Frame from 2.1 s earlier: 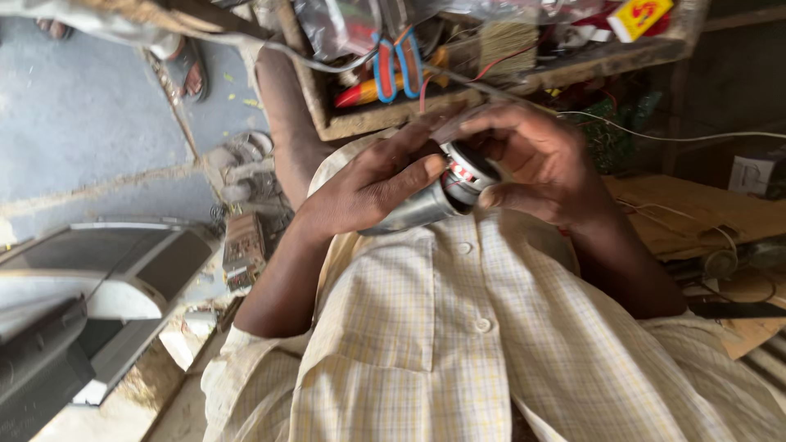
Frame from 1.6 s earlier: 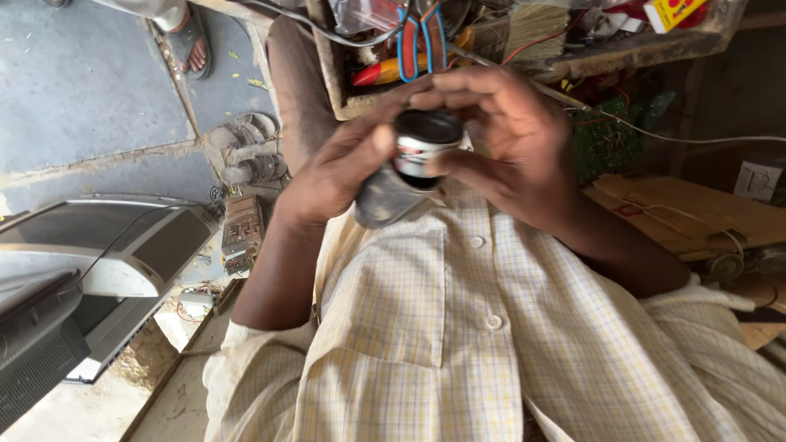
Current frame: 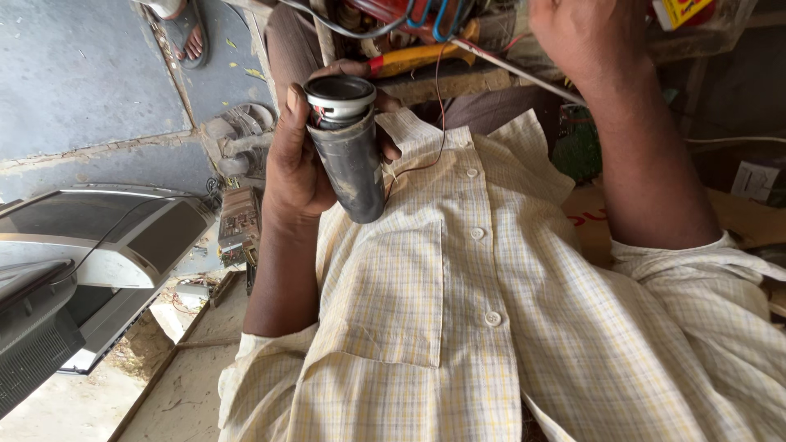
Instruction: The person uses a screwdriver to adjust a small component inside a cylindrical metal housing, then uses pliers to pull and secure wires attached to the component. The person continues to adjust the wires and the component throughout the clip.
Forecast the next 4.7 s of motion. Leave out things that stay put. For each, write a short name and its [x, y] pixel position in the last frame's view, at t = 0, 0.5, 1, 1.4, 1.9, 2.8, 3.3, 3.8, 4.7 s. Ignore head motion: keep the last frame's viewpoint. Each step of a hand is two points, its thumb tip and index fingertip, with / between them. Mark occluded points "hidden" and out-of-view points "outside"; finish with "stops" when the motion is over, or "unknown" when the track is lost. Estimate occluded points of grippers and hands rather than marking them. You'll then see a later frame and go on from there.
dark cylindrical metal housing: [351, 166] [365, 164] [370, 163] [385, 151] [387, 153] [378, 159] [375, 157] [376, 160] [474, 141]
small round silver-rimmed speaker: [340, 96] [362, 91] [366, 90] [392, 76] [396, 82] [383, 84] [379, 85] [381, 88] [542, 87]
left hand: [288, 94]/[356, 74] [315, 87]/[367, 63] [319, 87]/[376, 62] [352, 65]/[402, 58] [356, 70]/[401, 60] [348, 73]/[392, 62] [343, 72]/[389, 65] [344, 75]/[391, 66] [527, 82]/[547, 46]

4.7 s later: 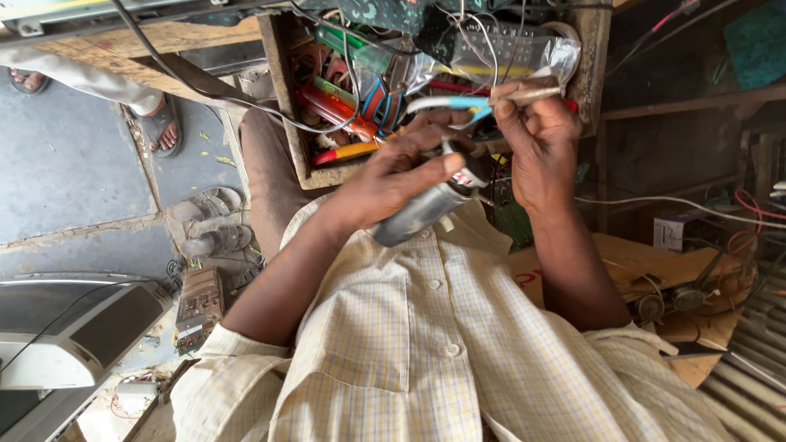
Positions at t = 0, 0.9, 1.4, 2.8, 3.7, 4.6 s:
dark cylindrical metal housing: [420, 211] [420, 207] [374, 221] [378, 222] [380, 226] [380, 230]
small round silver-rimmed speaker: [467, 168] [467, 165] [398, 166] [398, 166] [395, 166] [387, 166]
pliers with light blue and grey handles: [489, 103] [482, 111] [573, 154] [451, 213] [451, 218] [444, 217]
left hand: [454, 165]/[467, 139] [456, 162]/[478, 153] [380, 156]/[402, 142] [371, 154]/[403, 145] [388, 168]/[397, 143] [384, 166]/[388, 134]
right hand: [502, 104]/[500, 95] [506, 104]/[492, 98] [564, 164]/[544, 139] [449, 231]/[437, 205] [448, 232]/[433, 212] [434, 226]/[419, 215]

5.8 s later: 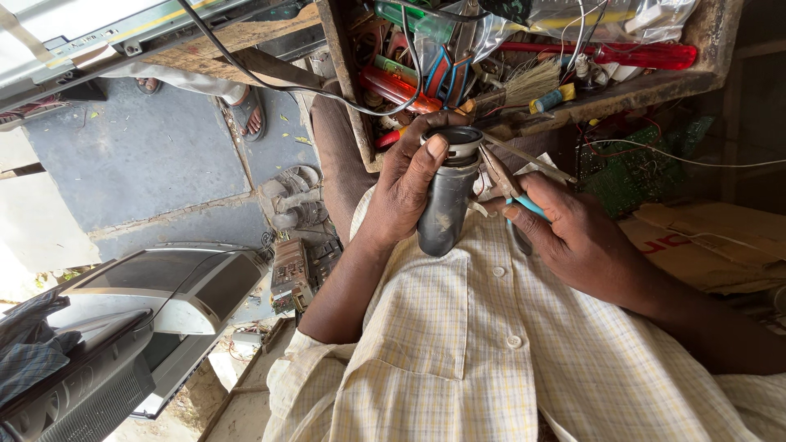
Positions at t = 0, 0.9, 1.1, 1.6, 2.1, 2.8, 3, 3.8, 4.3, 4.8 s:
left hand: [436, 144]/[459, 121] [432, 143]/[458, 121] [436, 143]/[458, 125] [442, 151]/[459, 130] [436, 145]/[460, 125] [425, 142]/[462, 124] [421, 142]/[461, 124] [419, 144]/[456, 123] [422, 145]/[457, 128] [428, 154]/[458, 134]
right hand: [507, 214]/[506, 195] [510, 212]/[504, 205] [505, 206]/[496, 186] [504, 209]/[503, 215] [510, 215]/[494, 189] [513, 220]/[510, 222] [513, 223]/[507, 224] [511, 218]/[506, 218] [505, 213]/[502, 210] [502, 211]/[504, 227]

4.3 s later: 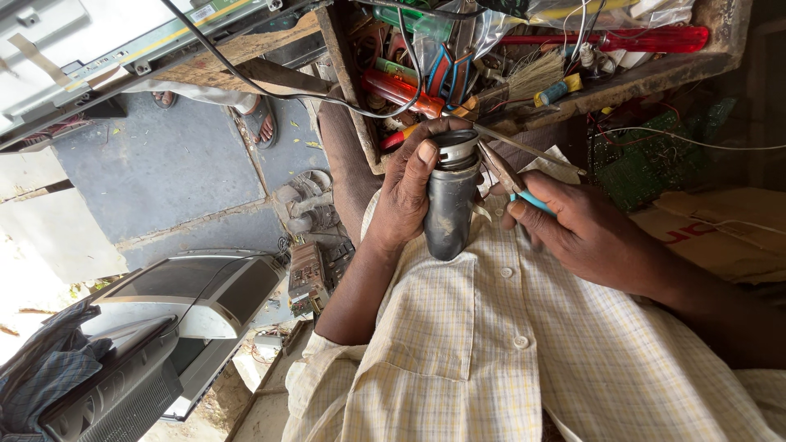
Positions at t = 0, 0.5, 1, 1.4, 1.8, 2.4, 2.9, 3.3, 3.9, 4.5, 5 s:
dark cylindrical metal housing: [450, 214] [450, 216] [448, 215] [436, 209] [441, 214] [445, 219] [447, 222] [453, 225] [455, 227] [452, 221] [464, 228]
small round silver-rimmed speaker: [453, 146] [455, 149] [455, 150] [437, 142] [445, 149] [450, 154] [455, 161] [464, 163] [467, 165] [463, 159] [491, 174]
pliers with light blue and grey handles: [518, 192] [520, 196] [532, 201] [541, 203] [541, 196] [537, 204] [535, 213] [535, 210] [529, 201] [557, 196] [556, 157]
left hand: [426, 145]/[461, 126] [432, 154]/[463, 132] [433, 151]/[465, 128] [397, 132]/[463, 122] [401, 133]/[476, 137] [409, 145]/[481, 134] [423, 162]/[481, 141] [438, 167]/[488, 144] [458, 179]/[489, 145] [453, 164]/[488, 144] [486, 193]/[502, 124]
right hand: [513, 210]/[511, 207] [510, 209]/[514, 224] [530, 222]/[540, 211] [539, 228]/[520, 201] [537, 223]/[516, 186] [536, 231]/[534, 218] [536, 238]/[527, 224] [532, 234]/[522, 228] [531, 222]/[507, 211] [560, 220]/[531, 187] [524, 218]/[541, 165]

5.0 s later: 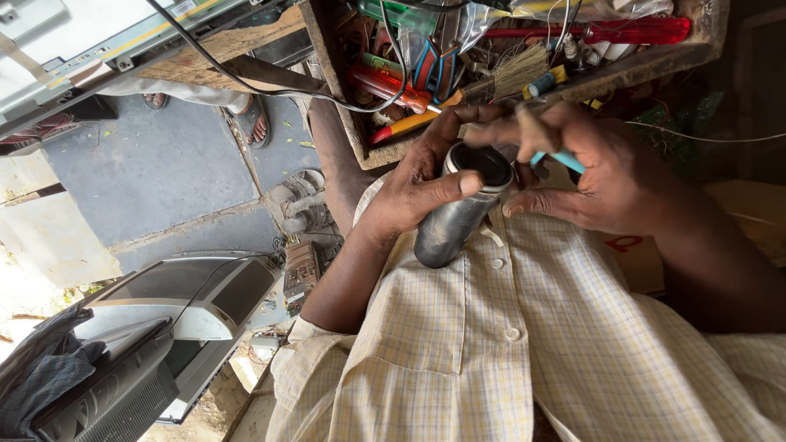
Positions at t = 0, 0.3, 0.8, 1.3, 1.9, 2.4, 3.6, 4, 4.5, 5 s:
small round silver-rimmed speaker: [480, 167] [490, 171] [486, 164] [458, 150] [459, 146] [457, 143] [459, 145] stops
pliers with light blue and grey handles: [544, 147] [539, 130] [536, 114] [572, 179] [527, 202] [525, 200] [532, 200] stops
left hand: [474, 186]/[490, 116] [480, 192]/[478, 112] [477, 175]/[486, 130] [442, 148]/[479, 136] [445, 148]/[469, 130] [444, 148]/[465, 122] [445, 149]/[467, 129] [448, 149]/[467, 125] [462, 150]/[471, 123] [463, 155]/[470, 132]
right hand: [514, 210]/[529, 156] [522, 201]/[513, 141] [514, 186]/[499, 108] [555, 205]/[535, 177] [523, 225]/[522, 236] [520, 219]/[514, 234] [529, 219]/[538, 213] [529, 223]/[534, 226] [521, 220]/[536, 220] [520, 226]/[533, 223]

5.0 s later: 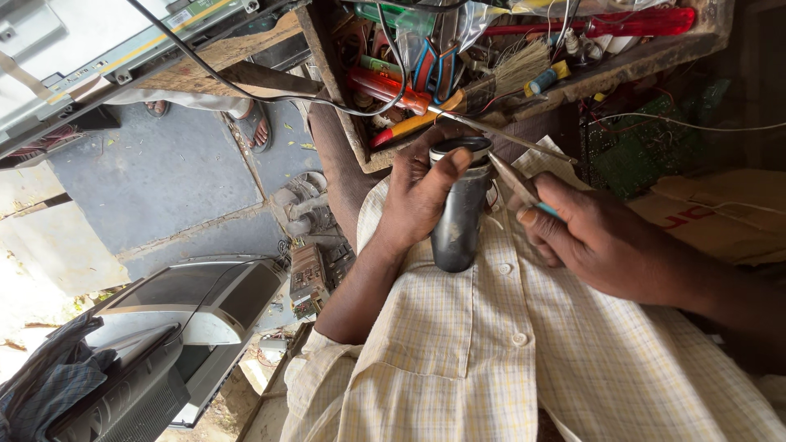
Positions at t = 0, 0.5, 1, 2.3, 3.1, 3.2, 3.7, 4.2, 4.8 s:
dark cylindrical metal housing: [459, 217] [453, 216] [451, 215] [451, 215] [472, 221] [473, 220] [489, 210] [499, 203] [501, 204]
small round silver-rimmed speaker: [462, 149] [456, 149] [453, 147] [453, 148] [488, 160] [490, 163] [518, 163] [528, 159] [532, 163]
pliers with light blue and grey handles: [533, 205] [531, 201] [529, 198] [567, 201] [600, 8] stops
left hand: [464, 155]/[471, 131] [438, 152]/[469, 131] [431, 149]/[464, 132] [442, 157]/[471, 133] [494, 199]/[501, 144] [506, 219]/[504, 143] [533, 228]/[509, 125] [543, 229]/[513, 133] [548, 228]/[515, 139]
right hand: [525, 225]/[537, 221] [532, 223]/[538, 222] [527, 221]/[537, 227] [572, 221]/[573, 215] [507, 206]/[479, 131] [509, 206]/[479, 133] [541, 213]/[482, 146] [566, 211]/[495, 147] [562, 212]/[503, 147]

